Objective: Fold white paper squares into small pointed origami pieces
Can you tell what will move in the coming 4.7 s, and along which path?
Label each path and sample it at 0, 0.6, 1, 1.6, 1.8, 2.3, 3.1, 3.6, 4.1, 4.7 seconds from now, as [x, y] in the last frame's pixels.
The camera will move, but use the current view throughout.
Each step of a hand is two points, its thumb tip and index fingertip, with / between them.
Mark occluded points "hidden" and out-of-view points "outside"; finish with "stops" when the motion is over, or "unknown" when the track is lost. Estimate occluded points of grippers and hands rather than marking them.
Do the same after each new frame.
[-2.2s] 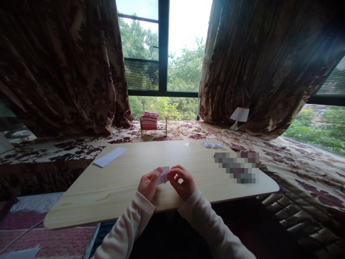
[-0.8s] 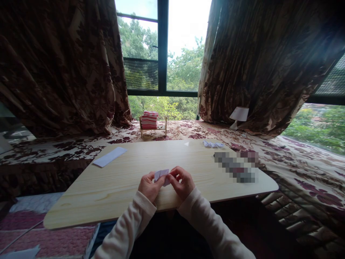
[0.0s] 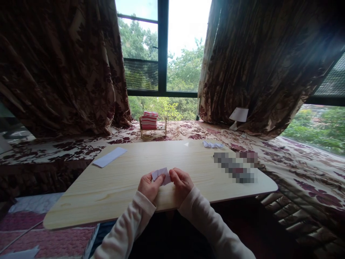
partly folded white origami paper: [162, 176] [163, 180] [162, 177] [165, 182] [165, 182] [167, 177] [167, 180] [167, 184] [168, 176] [166, 174]
left hand: [166, 174]/[167, 175] [168, 177]/[168, 180] [164, 173]/[166, 173] [165, 174]/[167, 177] [165, 175]/[167, 177] [167, 177]/[169, 173] [168, 179]/[171, 177] [168, 178]/[170, 184] [168, 178]/[171, 178] [167, 177]/[169, 176]
right hand: [171, 171]/[174, 181] [169, 173]/[170, 179] [168, 172]/[170, 181] [168, 176]/[172, 181] [170, 172]/[173, 183] [171, 171]/[173, 180] [168, 174]/[170, 181] [168, 174]/[169, 182] [171, 169]/[172, 179] [166, 177]/[166, 182]

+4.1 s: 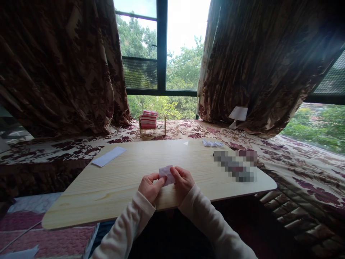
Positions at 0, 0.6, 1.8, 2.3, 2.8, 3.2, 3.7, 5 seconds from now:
partly folded white origami paper: [167, 175] [165, 173] [165, 196] stops
left hand: [167, 177]/[170, 177] [166, 176]/[168, 175] [161, 205]/[165, 208] [161, 205]/[166, 205] [162, 206]/[166, 205] [163, 205]/[167, 204] [162, 206]/[168, 204] [160, 212]/[169, 205]
right hand: [171, 168]/[172, 178] [165, 176]/[165, 181] [173, 205]/[168, 206] [172, 204]/[167, 203] [169, 200]/[170, 205] [169, 200]/[171, 204] [170, 199]/[170, 202] [174, 207]/[167, 204]

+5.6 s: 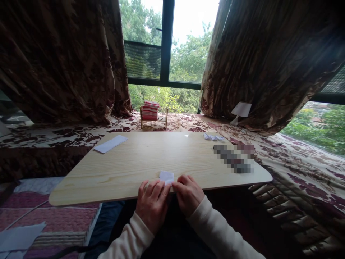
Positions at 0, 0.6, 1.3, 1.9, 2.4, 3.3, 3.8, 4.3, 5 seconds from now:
left hand: [166, 196]/[172, 184] [167, 197]/[175, 186] [167, 194]/[168, 179] [166, 194]/[169, 180] [164, 193]/[168, 180] [165, 193]/[169, 176] [164, 193]/[168, 176] [164, 194]/[168, 176] [167, 192]/[168, 182]
right hand: [179, 188]/[173, 188] [175, 176]/[173, 174] [172, 179]/[172, 174] [172, 177]/[168, 176] [172, 179]/[170, 183] [172, 178]/[170, 177] [172, 179]/[172, 182] [178, 186]/[172, 181] [174, 193]/[169, 187]

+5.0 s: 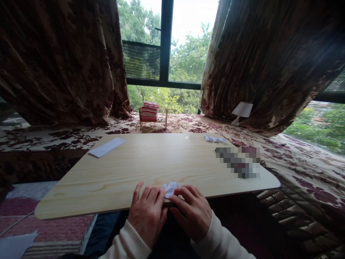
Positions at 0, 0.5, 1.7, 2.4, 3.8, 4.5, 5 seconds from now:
left hand: [167, 203]/[168, 191] [165, 203]/[170, 195] [164, 204]/[171, 194] [166, 205]/[173, 197] [165, 203]/[172, 200] stops
right hand: [174, 205]/[169, 198] [178, 197]/[174, 202] [175, 192]/[175, 193] [185, 201]/[175, 191] [183, 210]/[174, 194] [177, 209]/[170, 195] [197, 195]/[189, 180]

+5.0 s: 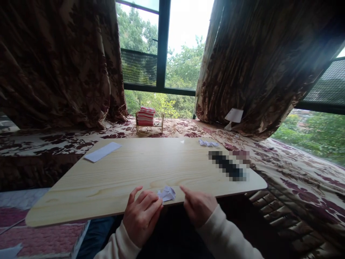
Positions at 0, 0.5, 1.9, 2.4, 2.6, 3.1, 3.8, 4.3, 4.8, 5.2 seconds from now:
left hand: [160, 203]/[165, 203] [161, 203]/[166, 202] [160, 204]/[165, 203] [160, 206]/[166, 203] [159, 206]/[165, 203] [159, 205]/[165, 202] [152, 208]/[154, 199] [154, 205]/[156, 194] [156, 192]/[155, 187] [158, 188]/[155, 184]
right hand: [191, 197]/[183, 183] [226, 173]/[220, 164] [172, 217]/[164, 194] [169, 209]/[166, 188] [171, 208]/[167, 186] [181, 204]/[171, 192] [172, 203]/[166, 197] [173, 206]/[170, 199] [174, 195]/[172, 194] [170, 192]/[169, 196]

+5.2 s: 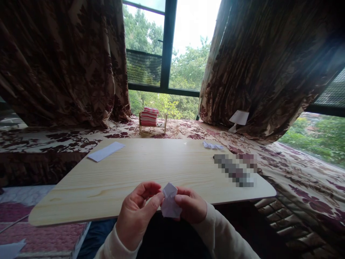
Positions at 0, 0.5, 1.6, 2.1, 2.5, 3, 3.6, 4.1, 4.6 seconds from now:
partly folded white origami paper: [170, 201] [166, 199] [167, 203] [165, 209] stops
left hand: [163, 193]/[160, 188] [159, 195]/[157, 190] [160, 190]/[161, 191] [164, 193]/[165, 199] [158, 191]/[162, 199] [163, 197]/[170, 201] [163, 195]/[166, 204] [165, 196]/[167, 207] [166, 198]/[168, 206]
right hand: [175, 198]/[174, 201] [170, 198]/[172, 202] [168, 199]/[170, 206] [172, 193]/[170, 197] [169, 196]/[172, 204] [171, 194]/[172, 203] [176, 201]/[171, 198] [170, 201]/[165, 202] [173, 202]/[170, 208]

